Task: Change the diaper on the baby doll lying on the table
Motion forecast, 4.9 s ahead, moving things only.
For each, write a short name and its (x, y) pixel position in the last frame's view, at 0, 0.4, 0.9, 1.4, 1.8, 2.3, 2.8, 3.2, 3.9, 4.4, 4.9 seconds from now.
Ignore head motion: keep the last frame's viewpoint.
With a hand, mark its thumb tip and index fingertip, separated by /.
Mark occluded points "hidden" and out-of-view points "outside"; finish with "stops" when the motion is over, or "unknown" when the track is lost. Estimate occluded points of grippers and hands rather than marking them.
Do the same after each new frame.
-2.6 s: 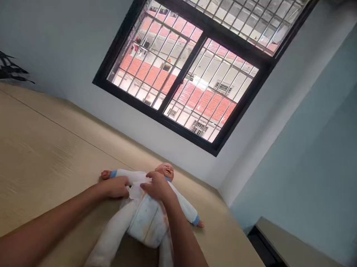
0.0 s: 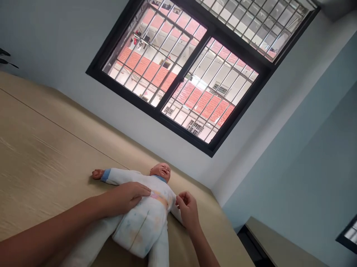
left hand: (142, 199)/(152, 199) (149, 207)/(150, 209) (150, 216)/(153, 202) (156, 226)/(158, 221) (160, 223)/(156, 225) (165, 224)/(164, 219) (166, 225)/(160, 226) (165, 228)/(160, 232) (166, 227)/(160, 229) stops
right hand: (177, 196)/(177, 200) (175, 205)/(173, 215) (169, 210)/(169, 220) (168, 212)/(170, 220) (172, 212)/(171, 219) (171, 212)/(171, 221) (168, 212)/(169, 220) (166, 211)/(166, 218) (167, 211)/(168, 219) stops

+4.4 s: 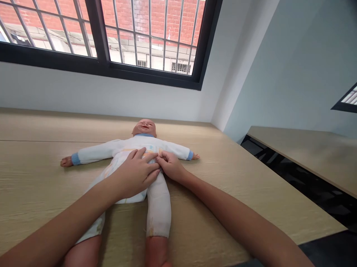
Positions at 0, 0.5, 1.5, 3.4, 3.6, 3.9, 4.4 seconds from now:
white patterned diaper: (132, 179) (132, 178) (133, 175) (132, 172) (134, 169) (134, 171) (140, 169)
left hand: (158, 169)/(157, 172) (157, 170)/(158, 171) (130, 149)/(118, 160) unknown
right hand: (156, 157)/(161, 163) (158, 157)/(162, 163) (160, 155)/(166, 164) (154, 156)/(157, 156) (155, 157)/(157, 156) (153, 162)/(155, 159) (167, 153)/(171, 155)

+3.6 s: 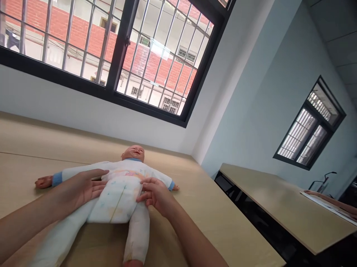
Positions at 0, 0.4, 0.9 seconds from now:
left hand: (110, 171)/(110, 176) (116, 181)/(116, 177) (110, 177)/(108, 179)
right hand: (143, 185)/(143, 184) (142, 190)/(141, 187) (152, 182)/(155, 184)

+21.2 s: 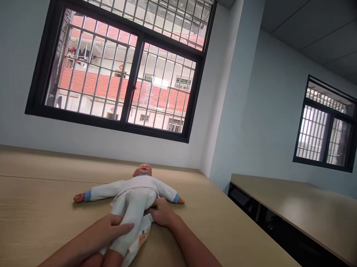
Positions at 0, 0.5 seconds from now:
white patterned diaper: (141, 232) (106, 246)
left hand: (134, 221)/(125, 236) (100, 234)/(108, 230)
right hand: (148, 210)/(147, 211) (121, 240)/(122, 235)

